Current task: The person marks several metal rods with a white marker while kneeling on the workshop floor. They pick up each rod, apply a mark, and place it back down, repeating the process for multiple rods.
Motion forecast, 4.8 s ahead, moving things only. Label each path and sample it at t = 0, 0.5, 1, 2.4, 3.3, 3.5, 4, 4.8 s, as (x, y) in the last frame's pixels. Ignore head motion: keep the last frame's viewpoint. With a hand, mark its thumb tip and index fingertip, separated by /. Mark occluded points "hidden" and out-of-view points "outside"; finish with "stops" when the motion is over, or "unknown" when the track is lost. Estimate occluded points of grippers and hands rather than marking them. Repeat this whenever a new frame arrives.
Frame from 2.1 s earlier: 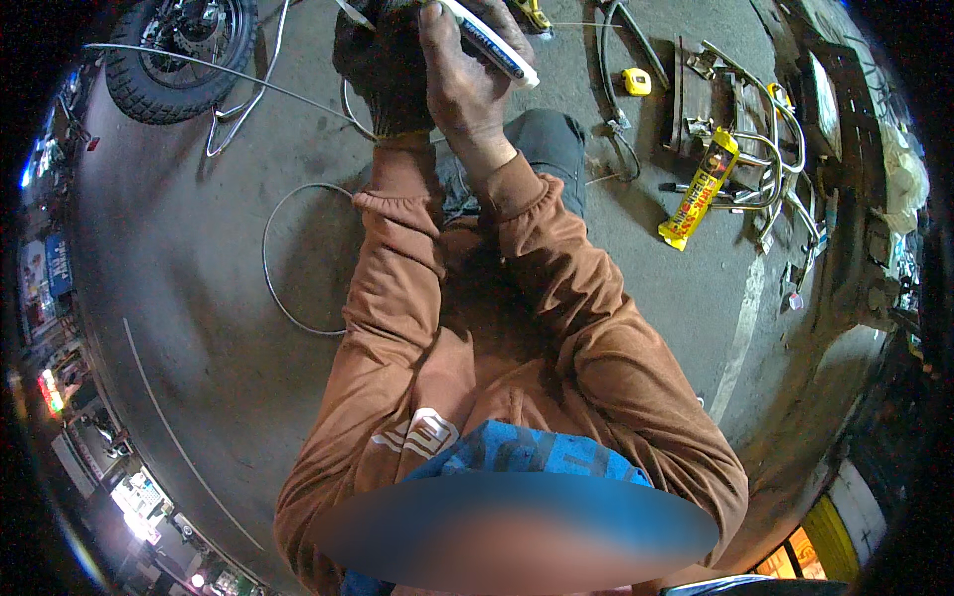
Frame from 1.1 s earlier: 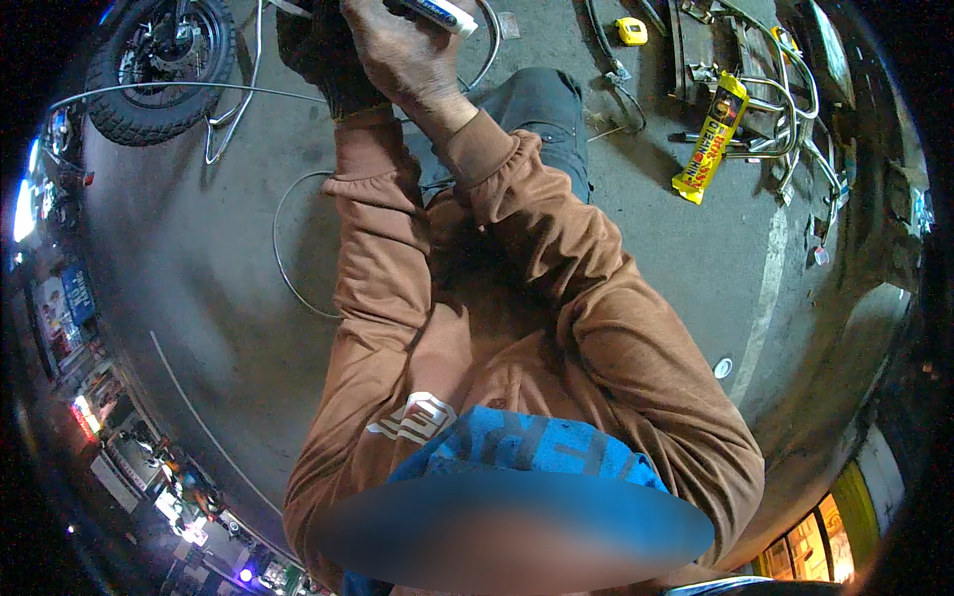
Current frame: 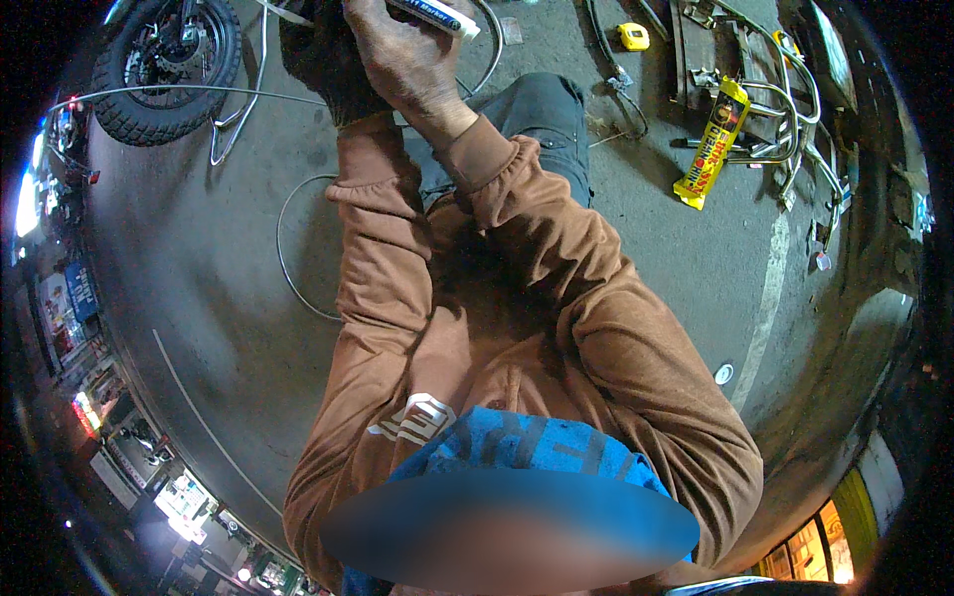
white marker pen: (435, 13) outside outside outside outside outside outside hidden
metal rod stand with ring base: (238, 89) (413, 53) outside outside outside outside outside outside
white strip with thin measuring stick: (289, 16) (285, 16) (296, 9) (177, 66) outside outside outside outside
left hand: outside outside outside (199, 45)/(204, 50) outside outside outside outside

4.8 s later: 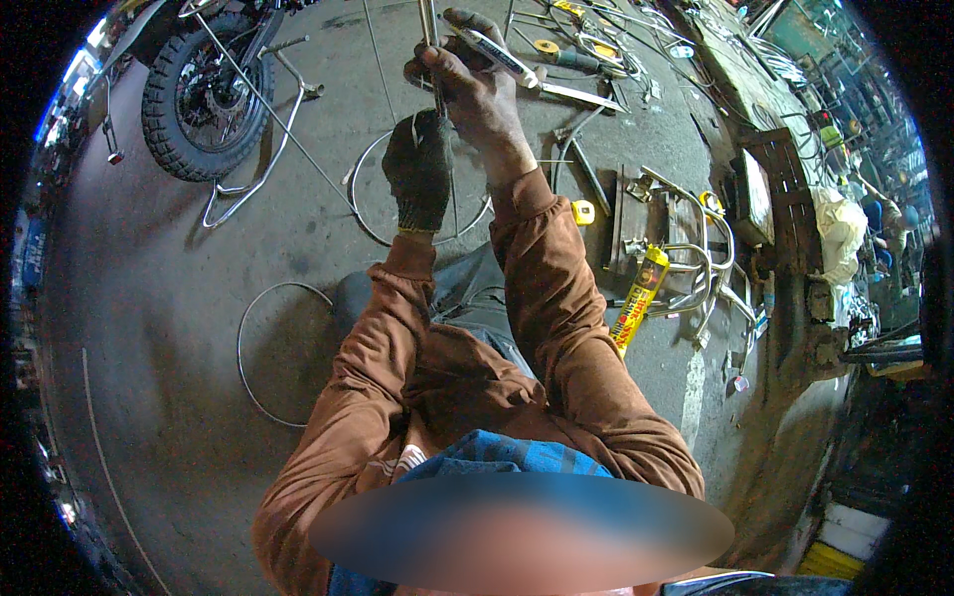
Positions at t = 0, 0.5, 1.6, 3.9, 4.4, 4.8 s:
white marker pen: (498, 55) (494, 56) (496, 59) (493, 171) stops
metal rod stand with ring base: (428, 112) (429, 110) (431, 113) (343, 162) (361, 162) (366, 159)
right hand: (421, 57)/(444, 12) (424, 55)/(449, 19) (432, 48)/(454, 19) (451, 141)/(466, 121) (451, 127)/(461, 115) (456, 123)/(466, 113)

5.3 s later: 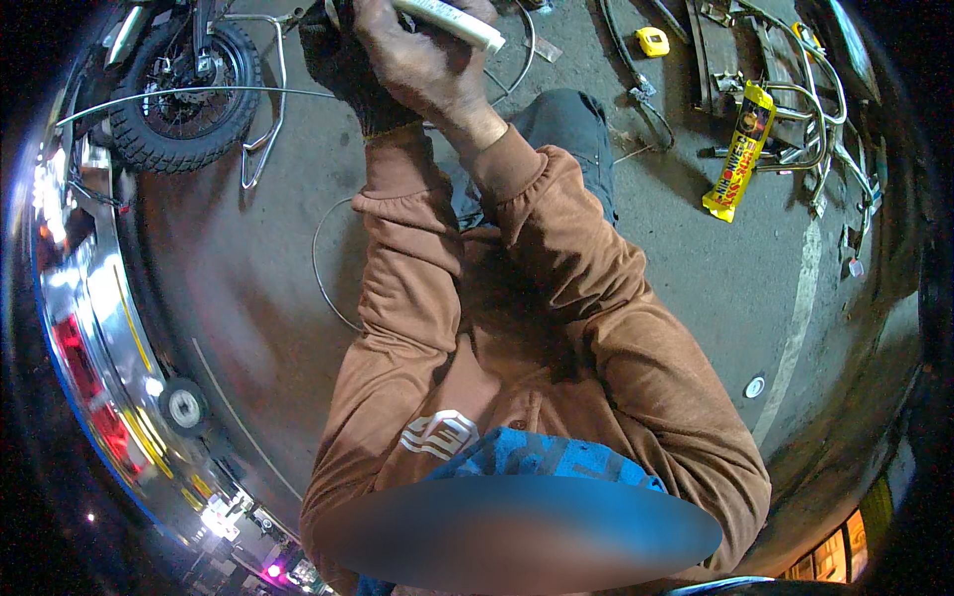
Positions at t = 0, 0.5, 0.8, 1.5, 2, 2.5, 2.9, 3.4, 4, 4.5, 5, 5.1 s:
white marker pen: (452, 21) (462, 15) (460, 11) (489, 8) (507, 159) (426, 239) (424, 232) (425, 218) (322, 525) hidden hidden hidden
metal rod stand with ring base: (283, 91) (289, 91) (288, 91) (289, 91) (359, 16) stops
white strip with thin measuring stick: (331, 13) (333, 12) (333, 11) (326, 12) (365, 162) (351, 208) (336, 177) (396, 178) (377, 286) (441, 268) hidden hidden
left hand: outside outside outside outside (346, 136)/(356, 134) (321, 193)/(337, 185) (347, 183)/(370, 166) (401, 188)/(414, 181) (388, 278)/(388, 275) (464, 271)/(466, 270) (474, 280)/(477, 278) (468, 278)/(470, 276)
right hand: outside outside outside outside (486, 154)/(474, 126) (413, 245)/(392, 216) (420, 259)/(393, 203) (430, 229)/(401, 202) outside/(333, 532) (325, 526)/(312, 508) (570, 189)/(582, 142) (567, 182)/(587, 134)

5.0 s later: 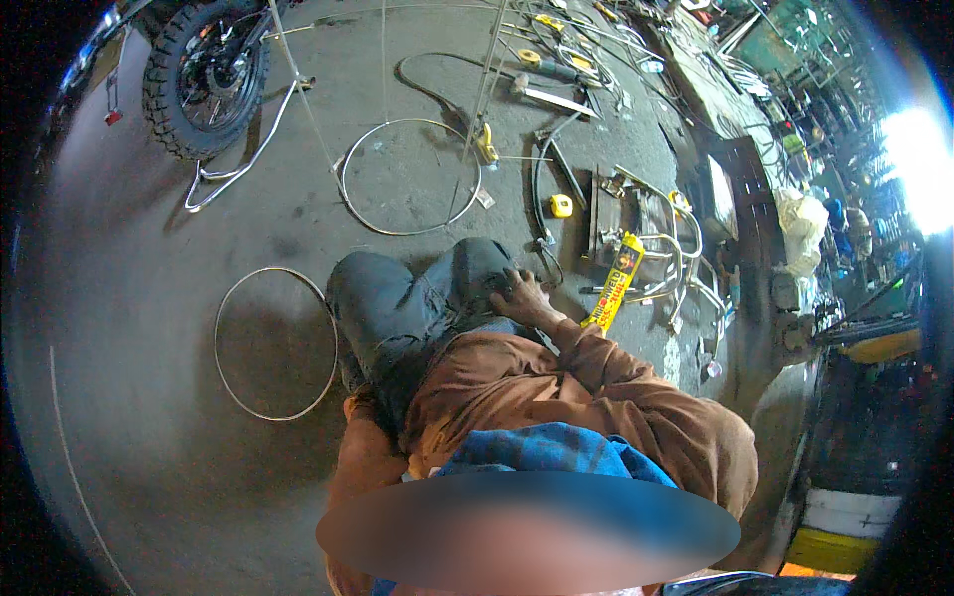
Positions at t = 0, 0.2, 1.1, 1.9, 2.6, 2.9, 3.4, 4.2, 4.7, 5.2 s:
metal rod stand with ring base: (405, 107) (405, 107) (429, 115) (428, 92) (430, 113) (431, 120) (428, 156) (422, 93) (410, 94) (400, 74)
white strip with thin measuring stick: hidden hidden hidden hidden hidden hidden hidden (203, 87) (209, 150) (227, 228)
left hand: (363, 389)/(365, 389) (359, 385)/(360, 385) outside outside outside outside (260, 17)/(245, 22) (227, 89)/(208, 102) (261, 88)/(252, 80) (287, 59)/(285, 64)
right hand: (488, 299)/(500, 267) (482, 297)/(501, 265) (491, 261)/(487, 259) (481, 262)/(477, 262) (488, 261)/(483, 261) (486, 261)/(482, 263) (496, 260)/(490, 261) (497, 259)/(494, 252) (485, 162)/(488, 147) (419, 162)/(460, 134)

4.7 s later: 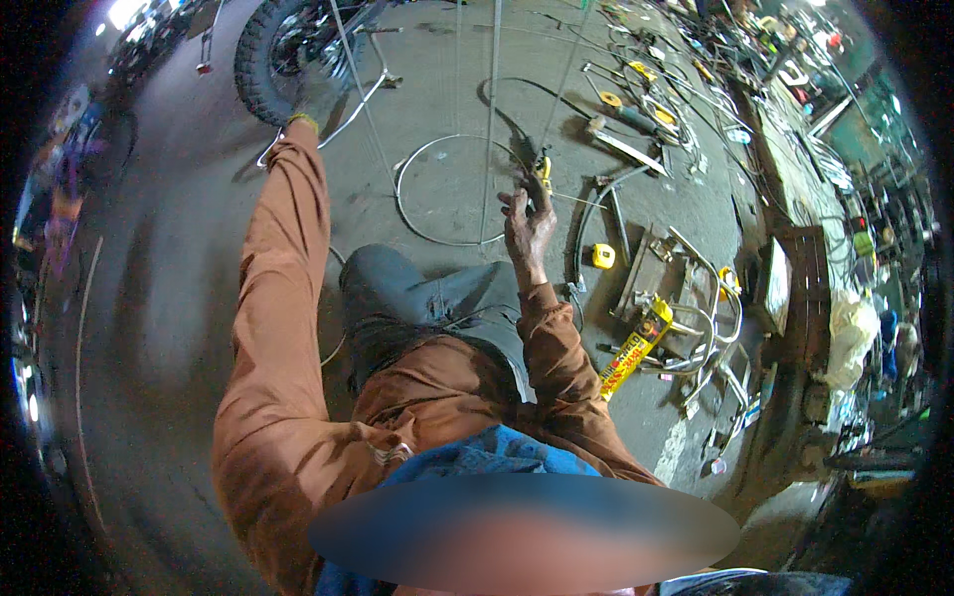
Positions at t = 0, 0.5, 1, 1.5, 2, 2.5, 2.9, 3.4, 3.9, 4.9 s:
metal rod stand with ring base: (470, 112) (465, 91) (463, 101) (473, 109) (456, 152) (460, 141) (456, 143) (455, 132) (445, 121) (439, 141)
white strip with thin measuring stick: (273, 125) (272, 197) (281, 274) stops
left hand: (337, 78)/(332, 69) (364, 57)/(364, 61) (376, 108)/(379, 102) (470, 119)/(466, 112) (361, 38)/(346, 31) outside outside outside outside (443, 190)/(439, 183)
right hand: (517, 191)/(526, 177) (455, 177)/(502, 159) (526, 140)/(568, 135) (501, 177)/(505, 169) (490, 266)/(500, 258) (485, 269)/(489, 264) (486, 271)/(489, 264) (459, 203)/(480, 193) (499, 159)/(509, 159) (489, 271)/(494, 264)

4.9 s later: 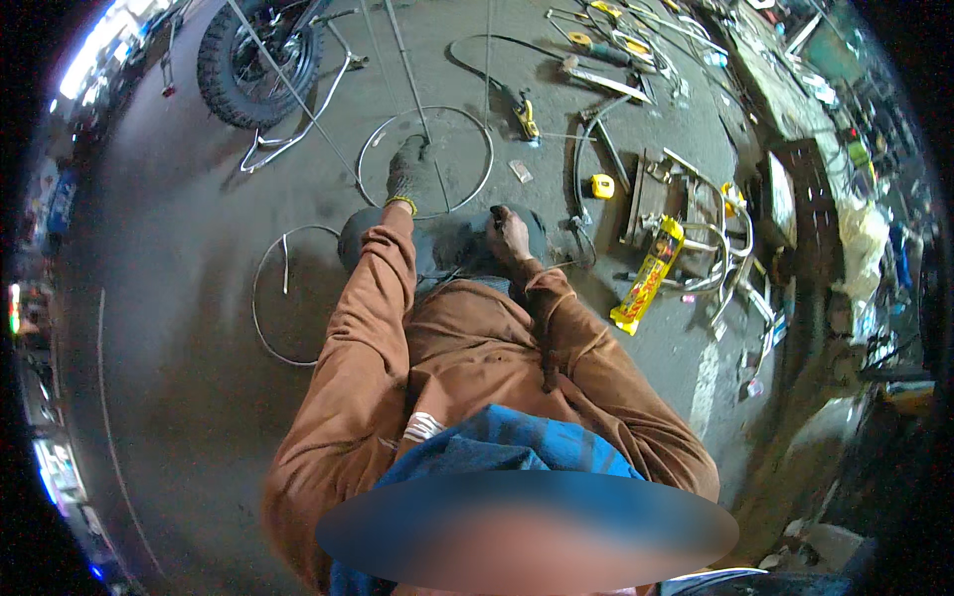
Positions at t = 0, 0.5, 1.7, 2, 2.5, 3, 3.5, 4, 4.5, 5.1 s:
left hand: (429, 145)/(424, 140) (427, 139)/(420, 138) (375, 208)/(363, 208) (370, 219)/(362, 222) (375, 215)/(367, 216) (380, 215)/(375, 213) (361, 229)/(350, 227) (363, 240)/(351, 235) (363, 253)/(343, 246) (353, 256)/(336, 251)
right hand: (491, 218)/(495, 211) (488, 217)/(489, 210) (486, 219)/(489, 216) (488, 222)/(491, 219) (499, 222)/(501, 218) (505, 221)/(506, 216) (516, 219)/(521, 209) (534, 220)/(540, 212) (546, 222)/(546, 224) (537, 221)/(541, 222)

